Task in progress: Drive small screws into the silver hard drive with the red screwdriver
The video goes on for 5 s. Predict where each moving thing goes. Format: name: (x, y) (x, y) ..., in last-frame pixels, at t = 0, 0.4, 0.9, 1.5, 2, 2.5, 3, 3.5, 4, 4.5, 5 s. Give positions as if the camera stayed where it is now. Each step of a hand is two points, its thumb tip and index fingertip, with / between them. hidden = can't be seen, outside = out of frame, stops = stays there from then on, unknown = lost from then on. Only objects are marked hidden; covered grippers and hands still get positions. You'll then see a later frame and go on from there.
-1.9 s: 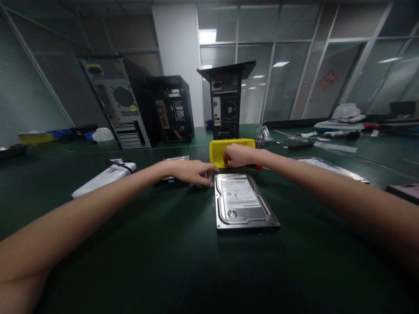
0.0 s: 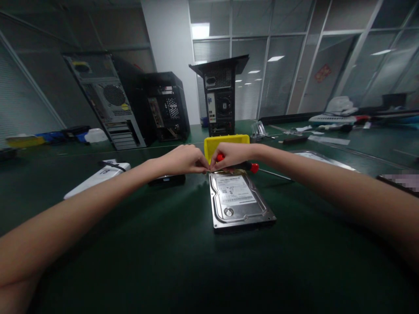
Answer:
red and black screwdriver: (253, 167) (255, 160) (258, 155) (234, 113) (224, 122) (241, 115) (247, 111) (249, 110) (249, 111) stops
left hand: (207, 172)/(210, 172) (204, 171)/(207, 173) (204, 172)/(205, 175) (206, 173)/(209, 174) (206, 176)/(212, 172) (207, 177)/(210, 176) (202, 175)/(206, 173) (204, 173)/(206, 173) (210, 172)/(212, 173) (208, 173)/(213, 170) (207, 173)/(216, 165)
right hand: (213, 170)/(215, 169) (218, 159)/(219, 159) (220, 150)/(217, 151) (209, 64)/(194, 55) (206, 84)/(194, 80) (221, 75)/(211, 73) (228, 71)/(217, 66) (230, 70)/(219, 66) (230, 72)/(218, 68) (227, 75)/(216, 71) (224, 78)/(216, 74)

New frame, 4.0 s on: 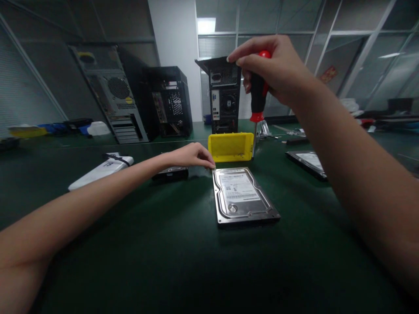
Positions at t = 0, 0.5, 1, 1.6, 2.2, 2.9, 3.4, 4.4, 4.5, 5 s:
red and black screwdriver: (257, 107) (257, 109) (257, 110) (258, 111) (258, 111) (258, 112) (257, 113) (256, 113) (252, 112) (220, 120)
right hand: (240, 67)/(229, 62) (238, 70)/(226, 66) (234, 72)/(226, 69) (234, 75)/(227, 71) (234, 76)/(226, 73) (232, 78)/(225, 74) (231, 79)/(224, 75) (231, 78)/(222, 74) (229, 73)/(219, 67) (206, 64)/(192, 57)

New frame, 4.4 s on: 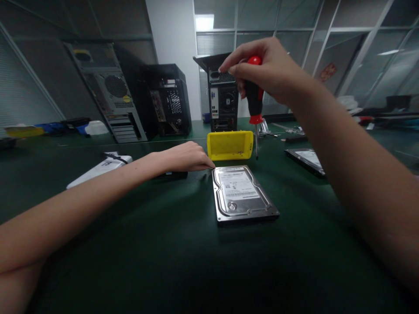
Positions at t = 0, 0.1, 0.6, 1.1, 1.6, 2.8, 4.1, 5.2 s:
red and black screwdriver: (255, 110) (251, 109) (219, 117) (217, 121) (216, 122) (211, 119) stops
left hand: (210, 168)/(217, 171) (210, 168)/(217, 172) (210, 170)/(215, 170) (209, 170)/(214, 172) (209, 170)/(214, 172) (219, 161)/(217, 159) (218, 163)/(216, 166) (217, 171)/(216, 165)
right hand: (230, 75)/(221, 71) (228, 70)/(218, 64) (204, 60)/(190, 53) (203, 66)/(189, 63) (198, 67)/(187, 64) (196, 82)/(198, 76) (197, 87)/(205, 77) (201, 78)/(208, 81)

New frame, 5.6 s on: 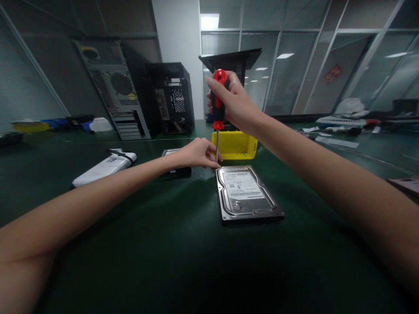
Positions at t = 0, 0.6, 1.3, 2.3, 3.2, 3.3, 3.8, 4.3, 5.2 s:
right hand: (207, 78)/(215, 78) (208, 79)/(210, 80) (202, 86)/(213, 79) (209, 75)/(211, 75) (213, 73)/(211, 77) (209, 75)/(212, 78) (207, 77)/(211, 75) (205, 81)/(211, 81) (206, 83)/(209, 77)

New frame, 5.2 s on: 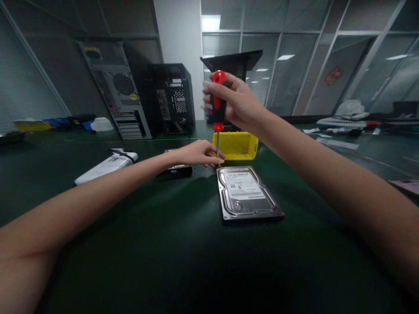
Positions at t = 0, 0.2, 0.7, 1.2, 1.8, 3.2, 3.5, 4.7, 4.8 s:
left hand: (223, 164)/(225, 161) (224, 162)/(225, 161) (224, 163)/(221, 166) (225, 163)/(223, 167) (225, 163)/(223, 168) (225, 160)/(223, 164) (224, 149)/(222, 152) (221, 163)/(222, 159) (220, 165)/(222, 160)
right hand: (208, 84)/(211, 78) (205, 84)/(210, 79) (208, 85)/(208, 74) (206, 89)/(211, 77) (211, 73)/(210, 78) (208, 79)/(206, 75) (205, 84)/(209, 79) (208, 84)/(209, 71) (208, 84)/(209, 71)

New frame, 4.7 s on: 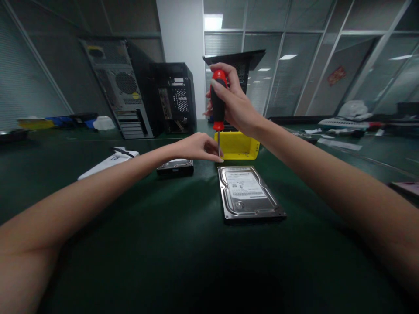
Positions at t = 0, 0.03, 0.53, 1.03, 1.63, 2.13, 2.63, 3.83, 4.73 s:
left hand: (222, 162)/(224, 158) (222, 164)/(224, 160) (220, 169)/(221, 164) (226, 156)/(224, 158) (228, 151)/(225, 155) (229, 143)/(226, 150) (228, 136)/(225, 136) (229, 131)/(224, 129) (227, 133)/(226, 134)
right hand: (211, 82)/(212, 69) (211, 82)/(212, 69) (209, 85)/(212, 68) (210, 83)/(215, 70) (208, 88)/(219, 73) (216, 73)/(209, 67) (208, 79)/(210, 75) (212, 74)/(213, 73) (207, 87)/(212, 73)

